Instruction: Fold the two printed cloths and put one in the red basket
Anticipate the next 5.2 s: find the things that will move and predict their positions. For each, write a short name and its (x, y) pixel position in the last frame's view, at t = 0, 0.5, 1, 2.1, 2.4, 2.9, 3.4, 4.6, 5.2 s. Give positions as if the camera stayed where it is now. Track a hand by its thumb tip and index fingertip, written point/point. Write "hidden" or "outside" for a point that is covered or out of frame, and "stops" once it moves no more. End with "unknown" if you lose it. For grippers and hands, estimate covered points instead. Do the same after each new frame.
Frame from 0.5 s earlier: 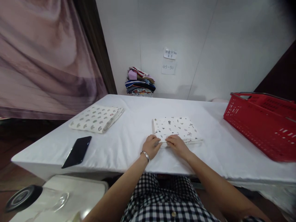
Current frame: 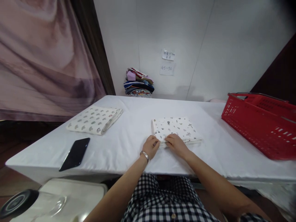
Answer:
right hand: (167, 142)/(164, 142) (167, 143)/(166, 143) (176, 142)/(174, 141) (178, 141)/(176, 141) (180, 141)/(177, 141) (187, 141)/(183, 138) (192, 140)/(188, 137) (193, 141)/(189, 138) (189, 137)/(187, 133)

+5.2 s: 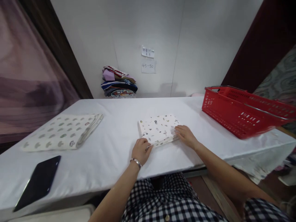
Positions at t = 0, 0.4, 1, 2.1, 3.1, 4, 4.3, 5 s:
white folded cloth with small mixed prints: (160, 129) (161, 130) (162, 128) (161, 131) (163, 127) (165, 127) (164, 126) (168, 124)
left hand: (152, 146)/(152, 147) (150, 145)/(151, 149) (148, 143)/(148, 149) (146, 133)/(141, 127) (152, 136)/(151, 133) (151, 136)/(151, 135) (148, 136)/(150, 134) (152, 121)/(151, 118)
right hand: (177, 134)/(174, 130) (175, 135)/(172, 131) (156, 146)/(153, 138) (177, 123)/(180, 120) unknown

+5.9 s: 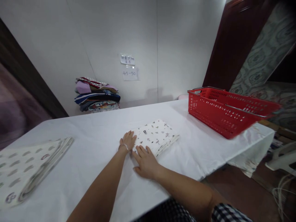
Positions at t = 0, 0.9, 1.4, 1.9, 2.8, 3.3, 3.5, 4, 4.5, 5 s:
white folded cloth with small mixed prints: (154, 139) (152, 141) (145, 142) (146, 141) (142, 144) (143, 145) stops
left hand: (135, 136)/(134, 132) (134, 137)/(125, 134) (128, 132)/(120, 126) unknown
right hand: (133, 170)/(132, 152) (172, 131)/(175, 135) (170, 142)/(170, 145) (166, 144)/(168, 151) (169, 155)/(166, 158) (167, 160)/(165, 160) (168, 157)/(165, 160) (166, 157)/(166, 160) (154, 154)/(153, 144) (148, 171)/(143, 154)

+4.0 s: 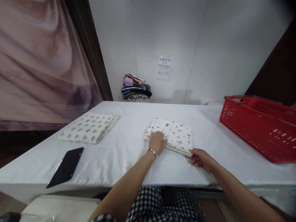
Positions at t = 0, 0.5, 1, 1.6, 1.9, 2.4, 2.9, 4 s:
left hand: (167, 140)/(165, 136) (158, 139)/(155, 134) (157, 131)/(155, 133) (155, 131)/(152, 127) stops
right hand: (189, 150)/(188, 153) (180, 142)/(179, 135) (170, 155)/(168, 141) (178, 130)/(180, 125) (179, 132)/(182, 127) (168, 126)/(170, 122) (156, 125)/(157, 119) (167, 134)/(166, 130)

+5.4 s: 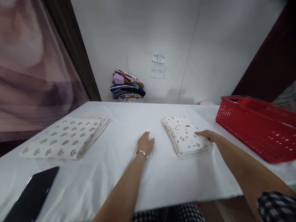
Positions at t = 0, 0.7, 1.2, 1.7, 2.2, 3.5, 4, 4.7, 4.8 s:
left hand: (153, 139)/(150, 133) (164, 145)/(163, 141) (173, 157)/(169, 155) (171, 155)/(169, 157) (171, 153)/(173, 150) (173, 155)/(172, 155) stops
right hand: (195, 133)/(199, 135) (199, 142)/(203, 142) (177, 157)/(175, 148) (180, 154)/(175, 152) (179, 157)/(175, 155) (162, 126)/(163, 122) (166, 124)/(167, 119) (171, 129)/(170, 126) (169, 130)/(168, 127)

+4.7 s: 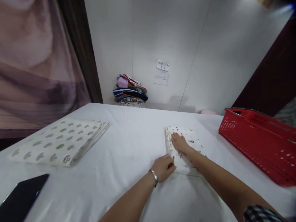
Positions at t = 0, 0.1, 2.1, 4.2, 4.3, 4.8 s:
white folded cloth with small mixed prints: (185, 149) (185, 149) (190, 152) (163, 147) stops
right hand: (172, 138)/(171, 134) (171, 139)/(169, 136) (206, 159)/(203, 158) (182, 140)/(186, 135) (183, 142)/(186, 137) (190, 152)/(189, 146)

